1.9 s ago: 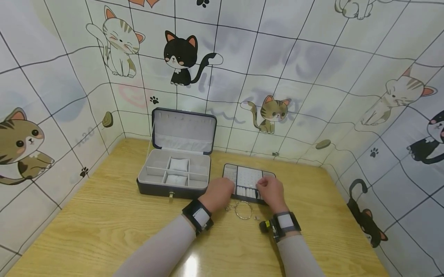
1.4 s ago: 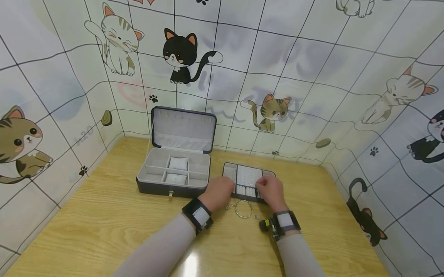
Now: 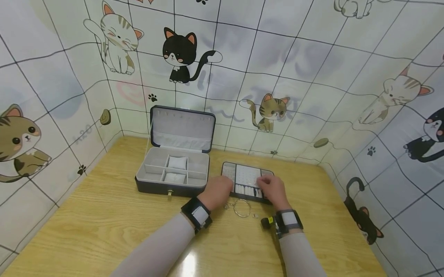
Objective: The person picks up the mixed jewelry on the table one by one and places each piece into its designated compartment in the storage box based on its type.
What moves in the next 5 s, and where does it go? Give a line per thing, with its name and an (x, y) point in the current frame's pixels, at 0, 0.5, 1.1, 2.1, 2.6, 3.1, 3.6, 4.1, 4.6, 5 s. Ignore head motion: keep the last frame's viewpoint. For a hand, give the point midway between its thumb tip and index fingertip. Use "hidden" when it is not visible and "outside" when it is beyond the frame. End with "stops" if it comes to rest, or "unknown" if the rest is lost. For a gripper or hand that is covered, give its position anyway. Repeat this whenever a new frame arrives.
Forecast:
small silver earring: (255, 215) (255, 215) (255, 215) (255, 215) (253, 215) (252, 215) (253, 213) (252, 209) (250, 199) (253, 188)
right hand: (260, 181) (263, 177) (257, 191) (259, 212) (260, 216) (258, 216) (255, 212) (255, 208) (254, 197) (257, 189)

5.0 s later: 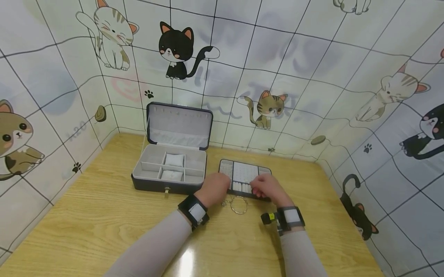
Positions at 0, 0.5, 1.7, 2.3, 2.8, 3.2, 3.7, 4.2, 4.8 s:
small silver earring: (250, 185) (255, 181) (260, 176) (255, 176) stops
right hand: (254, 187) (260, 181) (264, 177) (259, 174) stops

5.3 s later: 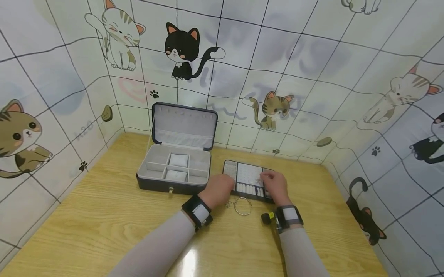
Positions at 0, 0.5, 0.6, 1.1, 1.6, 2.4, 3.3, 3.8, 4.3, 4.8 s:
right hand: (265, 175) (269, 170) (268, 171) (260, 186) (247, 198) (257, 206) (256, 212) (254, 212) (253, 209) (256, 201)

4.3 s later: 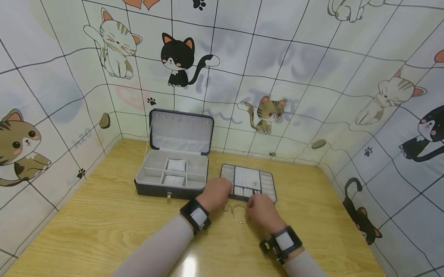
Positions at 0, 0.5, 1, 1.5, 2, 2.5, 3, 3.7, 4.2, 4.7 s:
thin silver bangle: (241, 215) (242, 206) (243, 203) (242, 199) (242, 199) (241, 196) (241, 194) (241, 194) (239, 189) (226, 178)
left hand: (229, 193) (228, 193) (228, 194) (227, 195) (230, 190) (241, 184) (241, 185) (241, 185) (240, 180) (228, 171)
right hand: (250, 211) (253, 203) (254, 200) (253, 198) (253, 198) (253, 195) (252, 195) (251, 194) stops

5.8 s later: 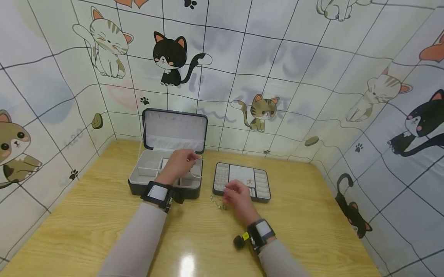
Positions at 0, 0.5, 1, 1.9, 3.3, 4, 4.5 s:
thin silver bangle: (197, 168) (190, 172) (189, 178) (191, 180) stops
left hand: (199, 160) (192, 164) (192, 170) (194, 173) (194, 174) (190, 175) (194, 174)
right hand: (227, 189) (211, 184) (204, 184) stops

